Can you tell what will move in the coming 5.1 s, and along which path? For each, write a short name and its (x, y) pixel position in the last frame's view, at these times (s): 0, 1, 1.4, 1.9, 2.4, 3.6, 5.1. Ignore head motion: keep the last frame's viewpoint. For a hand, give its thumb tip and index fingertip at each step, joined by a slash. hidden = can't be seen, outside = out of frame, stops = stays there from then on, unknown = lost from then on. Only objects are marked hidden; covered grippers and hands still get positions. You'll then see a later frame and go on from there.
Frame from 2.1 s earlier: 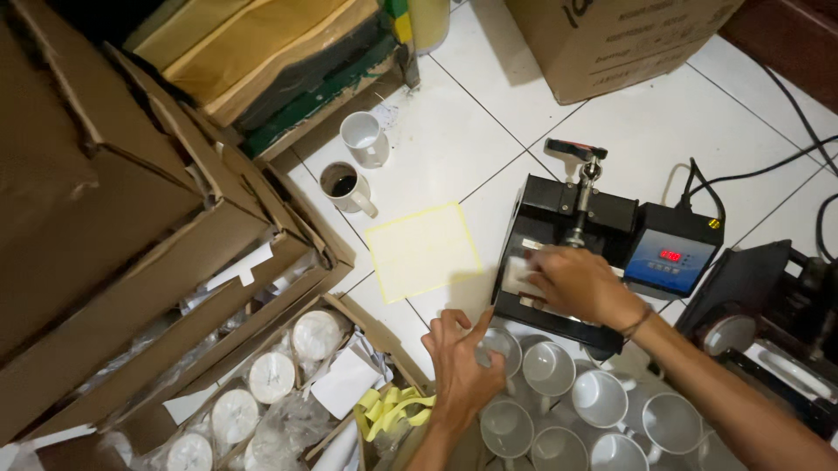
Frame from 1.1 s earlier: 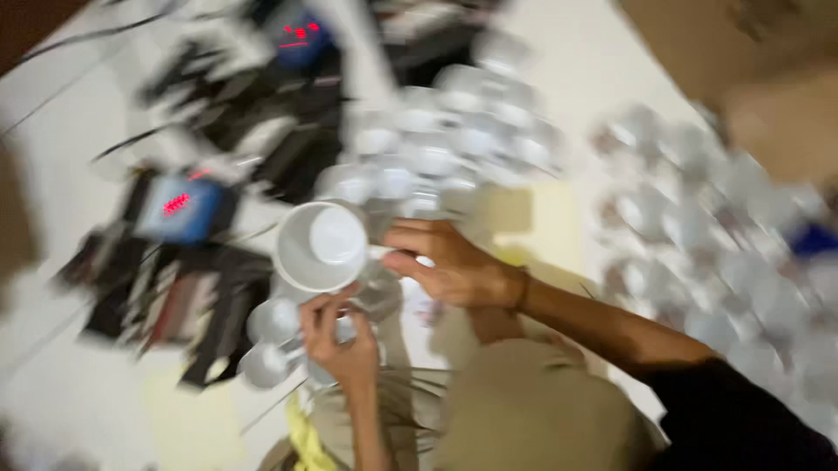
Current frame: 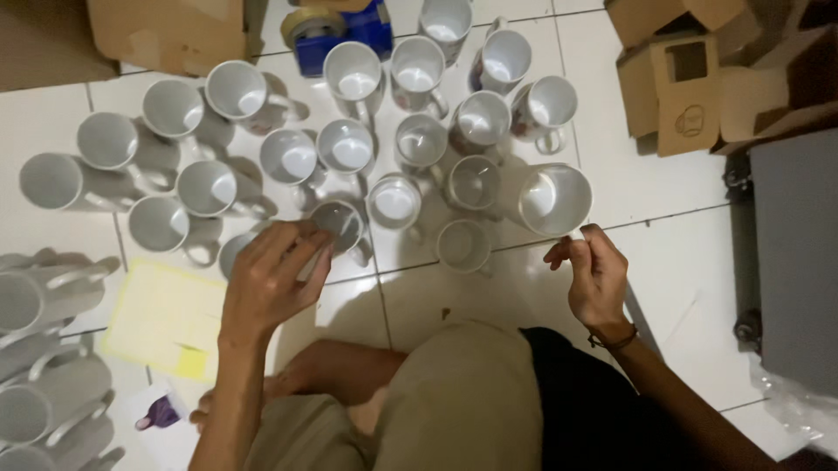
white ceramic mug: (553, 200) (545, 176) hidden hidden hidden hidden hidden
left hand: (330, 255)/(330, 251) (277, 256)/(284, 247) outside/(121, 465) outside outside outside outside
right hand: (580, 248)/(558, 265) (568, 215)/(567, 214) (295, 284)/(289, 266) outside outside outside outside

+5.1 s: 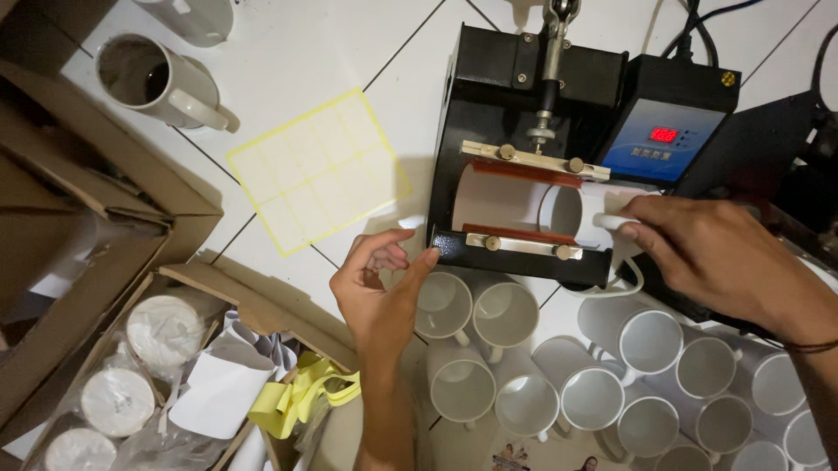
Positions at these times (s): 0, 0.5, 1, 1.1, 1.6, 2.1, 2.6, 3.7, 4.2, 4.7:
white ceramic mug: (589, 215) (583, 212) (581, 211) (580, 211) (505, 202) (489, 201) (487, 202) (527, 218) stops
right hand: (633, 241)/(623, 233) (625, 235)/(622, 233) (620, 233)/(620, 231) (618, 233)/(620, 232) (533, 221)/(546, 225) (510, 214)/(535, 228) (509, 216)/(532, 229) outside unknown

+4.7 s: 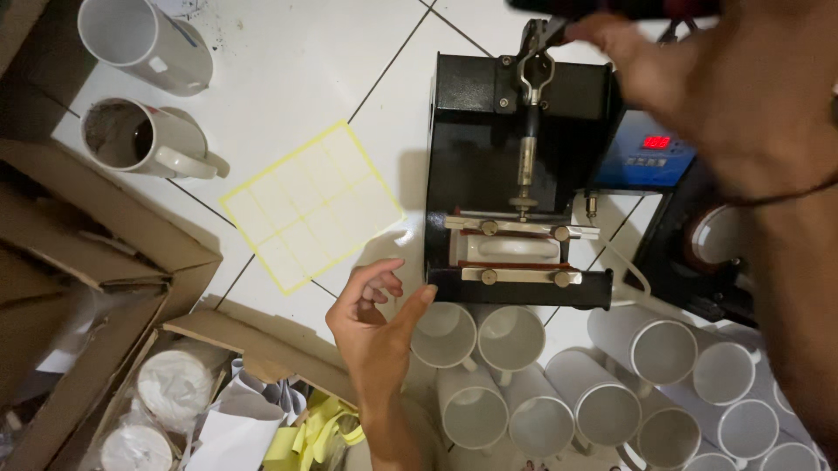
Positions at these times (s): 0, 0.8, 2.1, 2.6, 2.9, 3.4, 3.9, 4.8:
mug press lever with red grip: (642, 5) (602, 185) stops
left hand: (432, 294)/(403, 270) (440, 299)/(402, 269) (430, 291)/(403, 266) (425, 284)/(400, 262) (422, 285)/(395, 262) (456, 299)/(441, 286) (540, 336)/(539, 333) outside
right hand: (567, 13)/(649, 8) (685, 187)/(667, 153) (659, 235)/(672, 169) (632, 240)/(668, 173) (664, 239)/(686, 181) (731, 319)/(768, 259) outside outside

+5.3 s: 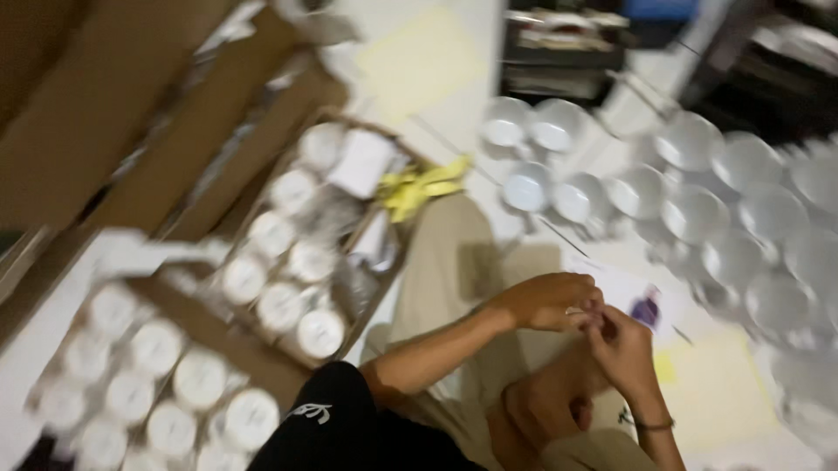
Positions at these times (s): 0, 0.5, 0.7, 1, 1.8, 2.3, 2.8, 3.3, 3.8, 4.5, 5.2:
white ceramic mug: (321, 332) (321, 332) (321, 332) (314, 324) (318, 318) (533, 258) (596, 289) (635, 279) (693, 282) (453, 293) (333, 336)
clear plastic wrapper: (321, 332) (321, 332) (321, 332) (313, 325) (322, 330) (544, 283) (597, 308) (608, 280) (638, 323) (391, 307) (305, 353)
left hand: (589, 331)/(588, 329) (313, 325)/(291, 293) (323, 339)/(287, 323) (341, 331)/(285, 322) (286, 317)/(289, 297) (544, 276)/(516, 226) (600, 273)/(598, 252) (521, 218)/(552, 244) (629, 335)/(622, 255) (390, 305)/(389, 286) (349, 330)/(338, 340)
right hand: (592, 331)/(586, 318) (401, 309)/(390, 303) (338, 337)/(319, 330) (318, 319)/(316, 321) (344, 297)/(358, 317) (629, 265)/(604, 297) (635, 309)/(632, 347) (709, 332)/(691, 376) (743, 341)/(686, 360) (503, 304)/(507, 335) (360, 331)/(384, 354)

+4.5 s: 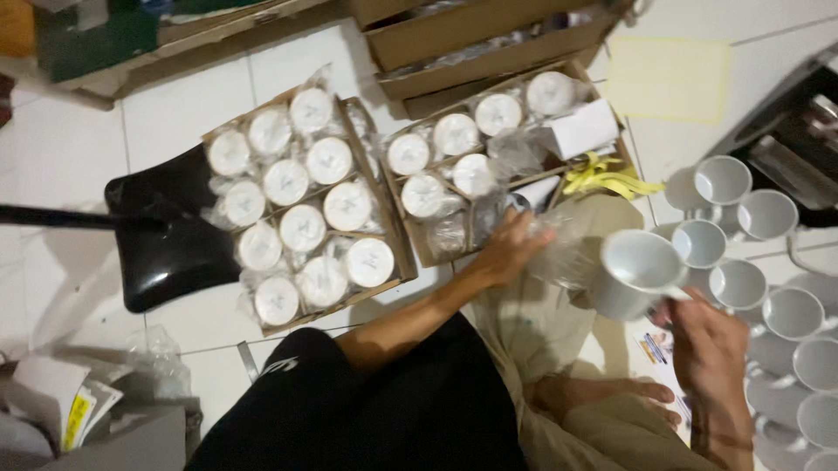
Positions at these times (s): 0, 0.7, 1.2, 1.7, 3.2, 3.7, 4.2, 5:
white ceramic mug: (636, 272) (502, 238) (549, 223) (681, 298) (699, 464) outside outside outside
clear plastic wrapper: (563, 249) (435, 236) (482, 208) (519, 256) hidden hidden hidden hidden
left hand: (552, 246)/(540, 232) (465, 244)/(452, 245) (495, 240)/(486, 224) (659, 340)/(697, 280) (740, 404)/(795, 413) (699, 411)/(744, 388) (660, 379)/(713, 377) outside
right hand: (688, 307)/(660, 332) (534, 249)/(531, 279) (578, 253)/(575, 280) (714, 345)/(685, 359) outside outside outside outside

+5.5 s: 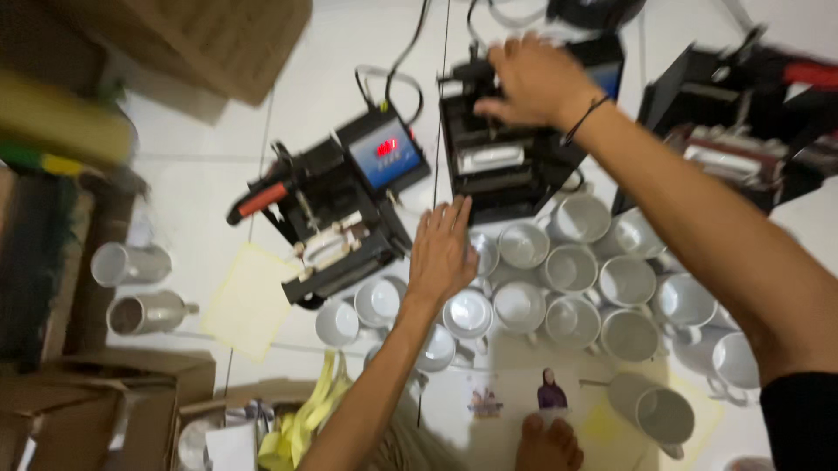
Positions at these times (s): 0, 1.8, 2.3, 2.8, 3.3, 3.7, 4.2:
white ceramic mug: (491, 160) (491, 160) (491, 160) (485, 154) (453, 160) (436, 165) (425, 152)
mug press lever with black grip: (504, 65) hidden (470, 35) stops
left hand: (471, 259)/(470, 208) (481, 252)/(476, 198) (481, 251)/(469, 197) (480, 246)/(467, 196) (483, 249)/(465, 198) (483, 247)/(468, 198) (491, 249)/(483, 217)

